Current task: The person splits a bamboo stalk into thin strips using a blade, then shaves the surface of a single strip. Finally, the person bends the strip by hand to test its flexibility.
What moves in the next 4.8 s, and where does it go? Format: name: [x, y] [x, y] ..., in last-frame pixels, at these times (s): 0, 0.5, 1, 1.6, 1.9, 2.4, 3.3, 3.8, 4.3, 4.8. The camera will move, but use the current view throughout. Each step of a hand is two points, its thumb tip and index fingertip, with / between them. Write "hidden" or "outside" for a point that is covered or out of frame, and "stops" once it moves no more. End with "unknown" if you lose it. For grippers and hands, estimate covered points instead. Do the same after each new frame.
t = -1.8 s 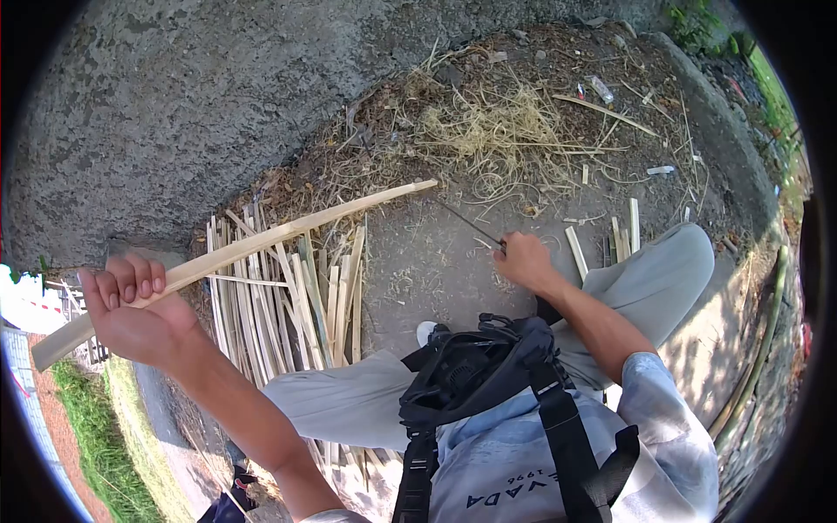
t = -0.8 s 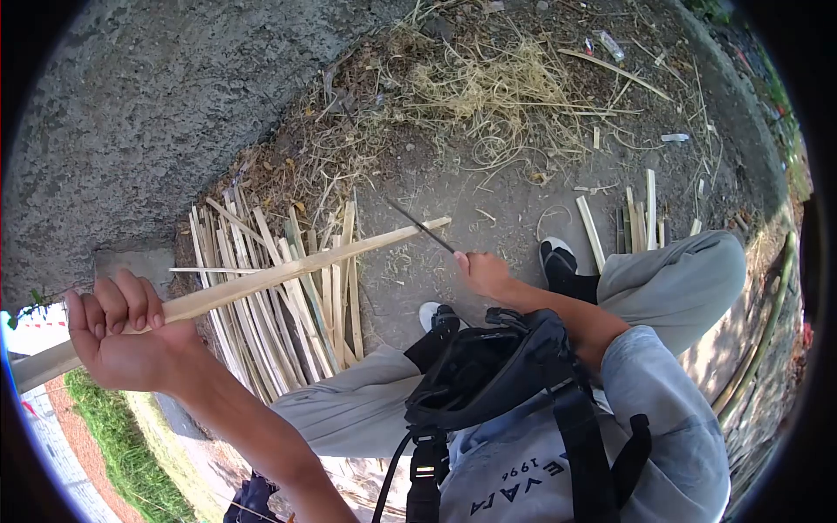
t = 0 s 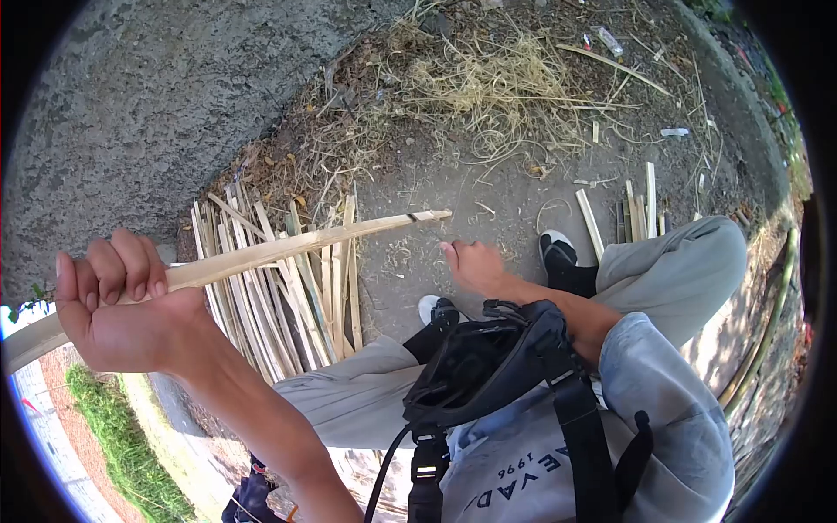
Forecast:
long flat bamboo strip: [262, 254] [252, 266] [173, 236] [44, 282] [47, 289] [42, 274] [213, 266] [204, 275] [237, 279] [273, 280]
long knife with wooden handle: [432, 235] [424, 241] [325, 203] [348, 238] [351, 242] [346, 226] [342, 228] [330, 225] [426, 239] [448, 234]
left hand: [62, 250]/[96, 307] [64, 266]/[103, 317] [61, 185]/[90, 244] [43, 190]/[99, 264] [44, 207]/[95, 282] [53, 191]/[106, 276] [53, 210]/[95, 278] [50, 225]/[97, 293] [59, 258]/[102, 316] [57, 285]/[108, 343]
right hand: [446, 251]/[459, 259] [444, 256]/[456, 263] [376, 223]/[405, 248] [395, 279]/[429, 294] [395, 279]/[429, 294] [399, 273]/[430, 282] [383, 274]/[407, 279] [388, 259]/[409, 266] [433, 256]/[448, 257] [452, 263]/[460, 267]

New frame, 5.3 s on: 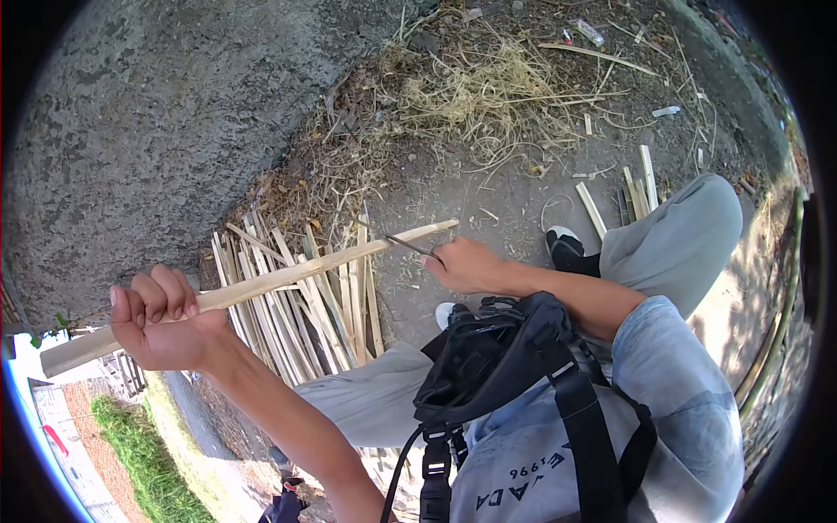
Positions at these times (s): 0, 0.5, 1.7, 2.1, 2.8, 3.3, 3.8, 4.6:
long flat bamboo strip: [268, 281] [264, 285] [275, 271] [260, 279] [229, 259] [220, 261] [228, 281] [283, 270]
long knife with wooden handle: [416, 248] [424, 241] [414, 250] [426, 239] [393, 215] [340, 229] [418, 231] [384, 251]
left hand: [110, 286]/[147, 329] [105, 282]/[147, 327] [107, 272]/[136, 301] [111, 283]/[135, 304] [99, 230]/[139, 275] [98, 223]/[147, 268] [99, 246]/[147, 288] [110, 277]/[146, 313]
right hand: [428, 263]/[443, 266] [437, 254]/[452, 259] [448, 258]/[454, 271] [441, 258]/[453, 262] [411, 223]/[431, 239] [388, 254]/[413, 273] [435, 243]/[459, 255] [414, 259]/[435, 278]

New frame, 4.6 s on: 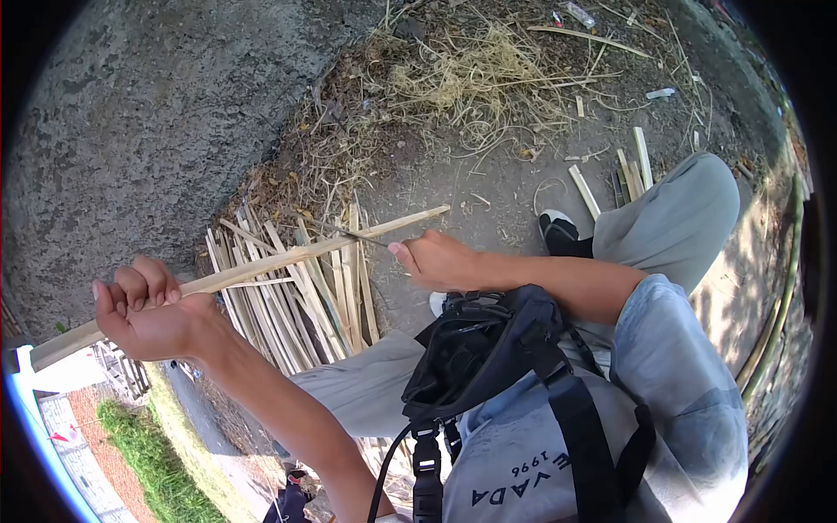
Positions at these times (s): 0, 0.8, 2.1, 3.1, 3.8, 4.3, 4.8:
long flat bamboo strip: [262, 265] [257, 286] [248, 290] [242, 289] [254, 281] stops
long knife with wooden handle: [370, 241] [397, 246] [390, 224] [425, 215] [358, 238] [391, 231] [419, 236]
left hand: [96, 283]/[132, 316] [104, 319]/[142, 346] [115, 329]/[145, 349] [96, 317]/[141, 344] [99, 316]/[139, 342] stops
right hand: [400, 247]/[423, 266] [426, 251]/[442, 264] [413, 233]/[437, 248] [439, 225]/[457, 230] [404, 239]/[424, 244] [431, 241]/[448, 250] [444, 245]/[458, 250]

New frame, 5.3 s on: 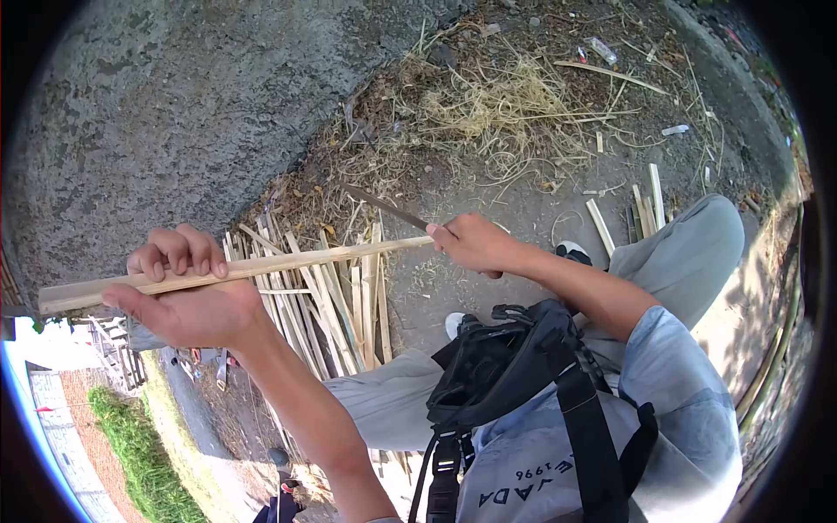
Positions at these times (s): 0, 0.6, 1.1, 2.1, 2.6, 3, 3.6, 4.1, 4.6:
long flat bamboo strip: [268, 264] [308, 243] [304, 264] [294, 266] [306, 282] [308, 282] [316, 300] [303, 316] [297, 324]
long knife with wooden handle: [408, 218] [439, 233] [443, 237] [437, 242] [424, 253] [452, 243] [414, 262] [434, 265] [466, 247]
left hand: [103, 302]/[160, 274] [96, 279]/[174, 234] [106, 313]/[174, 264] [112, 320]/[163, 283] [131, 369]/[175, 336] [130, 369]/[177, 333] [162, 386]/[198, 380] [166, 365]/[198, 382] [167, 364]/[202, 383]
right hand: [434, 230]/[455, 255] [454, 242]/[480, 259] [457, 242]/[476, 250] [455, 256]/[472, 263] [449, 265]/[463, 274] [467, 258]/[477, 269] [455, 274]/[464, 283] [455, 276]/[466, 281] [483, 261]/[496, 268]

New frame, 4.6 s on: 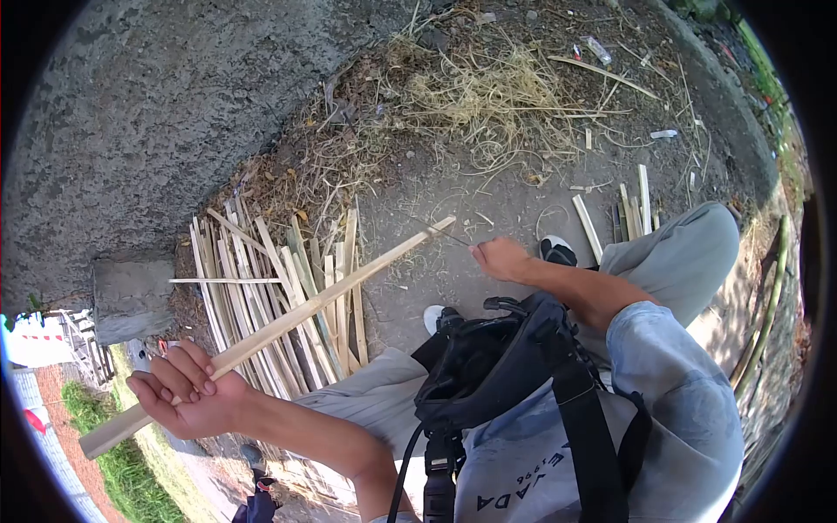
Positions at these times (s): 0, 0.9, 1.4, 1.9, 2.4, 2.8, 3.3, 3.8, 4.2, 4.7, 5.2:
long flat bamboo strip: [277, 327] [281, 321] [279, 331] [283, 330] [293, 193] [306, 192] [283, 203] [292, 215] [292, 213] [293, 225] [303, 242]
long knife with wooden handle: [452, 238] [459, 245] [444, 247] [448, 237] [401, 202] [405, 200] [436, 215] [443, 216] [471, 225] [455, 218] [447, 231]
left hand: [128, 382]/[170, 403] [127, 376]/[167, 396] [129, 385]/[172, 402] [131, 426]/[160, 389] [58, 213]/[140, 169] [60, 181]/[141, 154] [63, 210]/[134, 184] [64, 244]/[127, 214] [63, 242]/[125, 211] [72, 269]/[126, 233] [82, 300]/[131, 264]
right hand: [471, 254]/[483, 261] [466, 265]/[477, 271] [451, 271]/[459, 273] [455, 254]/[466, 269] [435, 218]/[457, 243] [444, 223]/[458, 248] [446, 228]/[457, 248] [456, 232]/[467, 246] [479, 236]/[490, 251] [478, 233]/[488, 244] [470, 243]/[482, 252]

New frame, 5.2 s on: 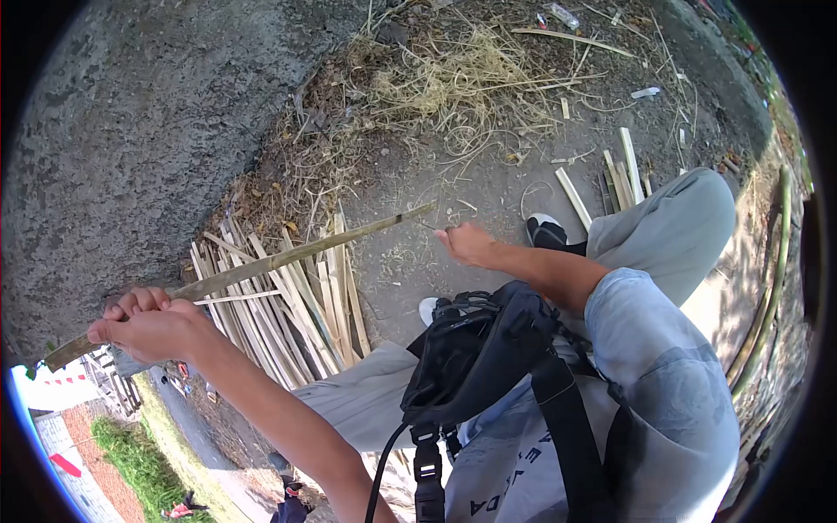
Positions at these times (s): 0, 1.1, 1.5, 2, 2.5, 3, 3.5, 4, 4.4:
long flat bamboo strip: [259, 267] [246, 291] [257, 327] [262, 334] [264, 331] [270, 300] [334, 224] [379, 194] [440, 168]
long knife with wooden handle: [424, 225] [470, 217] [468, 219] [460, 216] [479, 160] [485, 176] [550, 124] [576, 105] [546, 22]
left hand: [88, 345]/[122, 310] [105, 362]/[133, 340] [139, 406]/[167, 406] [169, 473]/[181, 462] [169, 449]/[170, 440] [169, 389]/[171, 381] [211, 298]/[227, 286] [250, 269]/[257, 267] [286, 250]/[250, 233]
right hand: [447, 234]/[463, 241] [485, 228]/[498, 236] [482, 231]/[497, 238] [475, 226]/[492, 241] [471, 168]/[476, 183] [493, 134]/[497, 157] [551, 84]/[560, 96] [588, 78]/[584, 83] [538, 43]/[538, 50]

